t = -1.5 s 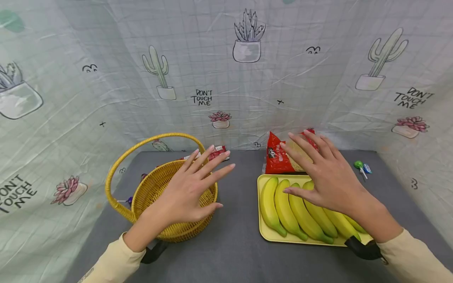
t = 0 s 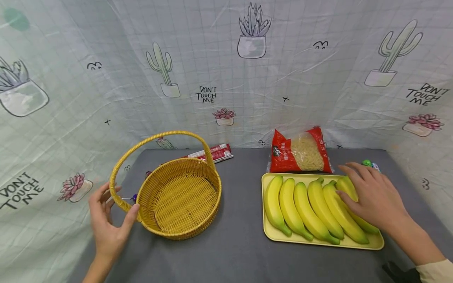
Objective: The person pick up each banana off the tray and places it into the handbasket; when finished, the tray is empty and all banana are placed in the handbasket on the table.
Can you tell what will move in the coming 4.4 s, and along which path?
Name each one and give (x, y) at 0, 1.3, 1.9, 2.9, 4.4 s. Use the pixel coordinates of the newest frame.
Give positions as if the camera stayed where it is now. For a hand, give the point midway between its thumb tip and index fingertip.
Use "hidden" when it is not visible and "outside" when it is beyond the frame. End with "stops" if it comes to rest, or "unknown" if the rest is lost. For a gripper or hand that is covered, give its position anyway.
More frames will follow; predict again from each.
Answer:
yellow banana with green tips: (352, 200) (352, 200) (351, 199) (350, 189) (289, 171)
left hand: (122, 193) (140, 205) stops
right hand: (339, 181) (348, 193) (348, 196) (347, 187) (287, 175)

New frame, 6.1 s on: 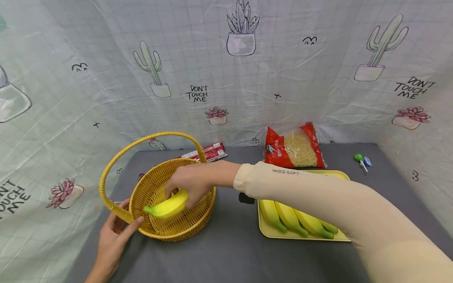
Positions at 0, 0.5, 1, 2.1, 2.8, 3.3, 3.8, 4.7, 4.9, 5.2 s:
yellow banana with green tips: (171, 207) (170, 219) (181, 224) (187, 221) stops
right hand: (175, 204) (176, 216) (185, 223) (183, 211) (199, 202) (236, 174) (274, 162) (320, 189) (325, 192) (327, 197)

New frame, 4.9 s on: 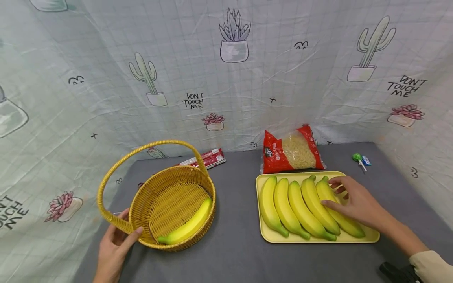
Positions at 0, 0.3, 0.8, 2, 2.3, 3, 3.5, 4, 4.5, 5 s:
yellow banana with green tips: (336, 209) (334, 205) (331, 197) (319, 178) (312, 174) (281, 169) (250, 173) (218, 183) (193, 185) (170, 199)
right hand: (324, 193) (327, 198) (329, 198) (318, 182) (312, 178) (281, 173) (252, 178) (222, 187) (199, 189) (176, 201)

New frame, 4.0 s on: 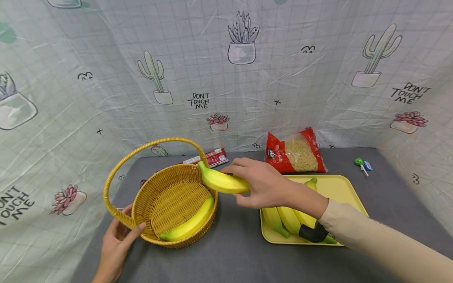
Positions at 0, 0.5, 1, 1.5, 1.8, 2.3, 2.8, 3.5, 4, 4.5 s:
yellow banana with green tips: (223, 182) (197, 183) (174, 196) (168, 212) (169, 219) (171, 222) (175, 219) (182, 215) stops
right hand: (226, 186) (203, 188) (180, 198) (174, 211) (174, 217) (177, 220) (175, 213) (187, 191) (214, 171) (252, 157)

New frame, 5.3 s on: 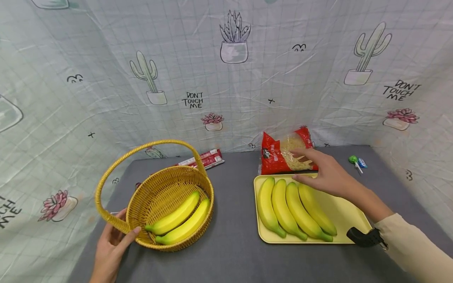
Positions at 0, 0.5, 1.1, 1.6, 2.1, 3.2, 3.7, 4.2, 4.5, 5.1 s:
yellow banana with green tips: (313, 208) (313, 208) (311, 201) (309, 195) (312, 196) (300, 182) (288, 172) (273, 167) (259, 164) (224, 174)
right hand: (290, 166) (303, 183) (308, 198) (310, 200) (313, 201) (301, 187) (292, 178) (278, 172) (266, 170) (230, 179)

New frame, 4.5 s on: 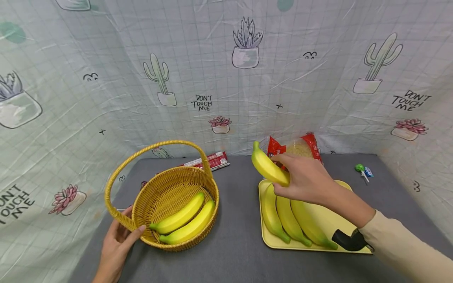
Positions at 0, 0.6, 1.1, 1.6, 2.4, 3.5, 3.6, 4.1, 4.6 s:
yellow banana with green tips: (268, 167) (234, 176) (202, 187) (175, 199) (162, 207) (171, 207) (177, 205) stops
right hand: (273, 174) (238, 181) (209, 191) (183, 201) (166, 206) (170, 204) (171, 204) (206, 197) (249, 194)

